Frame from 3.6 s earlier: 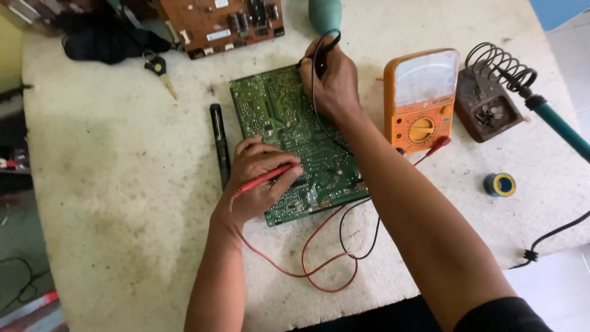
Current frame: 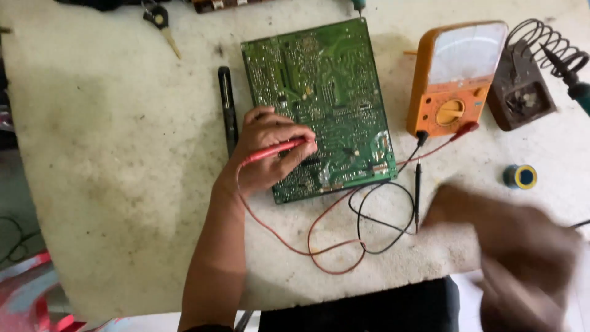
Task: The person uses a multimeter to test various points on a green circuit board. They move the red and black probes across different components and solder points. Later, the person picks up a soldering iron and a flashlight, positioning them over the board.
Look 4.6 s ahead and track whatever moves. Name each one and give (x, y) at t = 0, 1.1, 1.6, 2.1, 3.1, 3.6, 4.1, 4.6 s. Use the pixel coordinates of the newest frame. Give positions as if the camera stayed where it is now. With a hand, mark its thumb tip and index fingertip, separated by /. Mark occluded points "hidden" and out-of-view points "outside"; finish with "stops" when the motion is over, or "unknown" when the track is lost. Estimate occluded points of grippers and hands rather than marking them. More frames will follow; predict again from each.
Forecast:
black multimeter probe: (418, 194) (418, 194) (418, 194) (418, 194) (377, 148) (391, 159) (394, 160) (379, 157)
left hand: (317, 147)/(318, 145) (318, 145)/(316, 138) (319, 138)/(317, 132) (320, 144)/(317, 139) stops
right hand: (470, 271)/(439, 228) (393, 229)/(392, 194) unknown

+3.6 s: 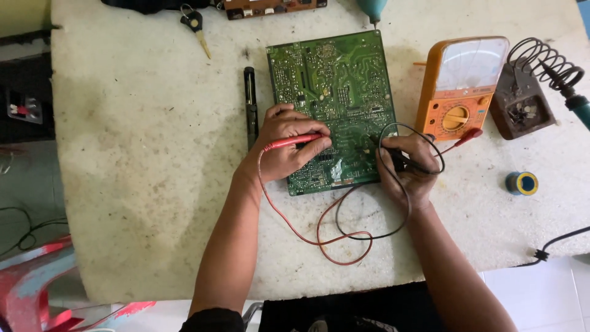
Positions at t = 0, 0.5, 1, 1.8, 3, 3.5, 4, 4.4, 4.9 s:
green circuit board: (334, 113) (334, 113) (334, 113) (334, 113) (334, 113) (334, 113) (333, 112) (353, 108) (351, 110)
red multimeter probe: (294, 141) (294, 141) (295, 141) (296, 141) (271, 126) (275, 123) (262, 116) (257, 143) (259, 142)
black multimeter probe: (398, 157) (402, 157) (388, 154) (390, 155) (383, 123) (377, 121) (379, 99) (399, 140) (397, 143)
left hand: (331, 141)/(330, 135) (332, 143)/(331, 135) (334, 143)/(331, 136) (332, 143)/(330, 135) (308, 110)/(306, 103) (304, 108)/(302, 98) (290, 99)/(288, 90) (284, 115)/(276, 100) (285, 116)/(280, 102)
right hand: (380, 149)/(387, 141) (383, 144)/(387, 143) (376, 147)/(378, 147) (375, 147)/(385, 154) (370, 124)/(378, 119) (370, 119)/(371, 108) (376, 114)/(369, 100) (395, 149)/(387, 143) (393, 149)/(383, 144)

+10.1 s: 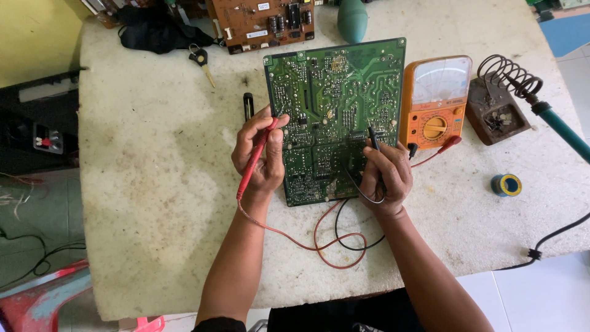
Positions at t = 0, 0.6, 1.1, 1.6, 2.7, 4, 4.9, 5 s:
green circuit board: (334, 124) (333, 124) (321, 133) stops
red multimeter probe: (256, 157) (256, 157) (255, 136) (300, 103) (311, 109) stops
black multimeter probe: (375, 149) (376, 150) (367, 134) (383, 128) stops
left hand: (278, 133)/(272, 122) (278, 133)/(272, 121) (275, 115)/(270, 110) (326, 95)/(332, 91) (334, 103)/(337, 104) stops
right hand: (375, 159)/(365, 153) (375, 158)/(365, 153) (362, 129)/(354, 120) (377, 120)/(379, 117) (375, 120)/(374, 117) (371, 119)/(370, 115) (373, 122)/(372, 118) (374, 122)/(372, 119)

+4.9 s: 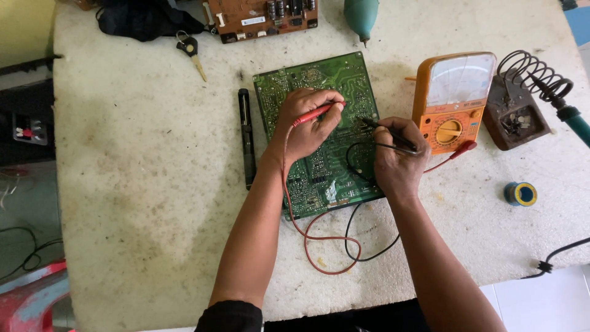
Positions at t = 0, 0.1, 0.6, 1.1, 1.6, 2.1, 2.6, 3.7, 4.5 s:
black multimeter probe: (390, 133) (390, 133) (389, 133) (391, 133) (392, 135) (393, 134) (391, 133) (397, 140) (393, 155)
right hand: (383, 125)/(381, 122) (383, 126)/(382, 122) (382, 126)/(381, 122) (383, 126)/(382, 121) (385, 127)/(385, 123) (385, 127)/(384, 122) (383, 126)/(382, 122) (389, 131)/(387, 125) (379, 147)/(377, 142)

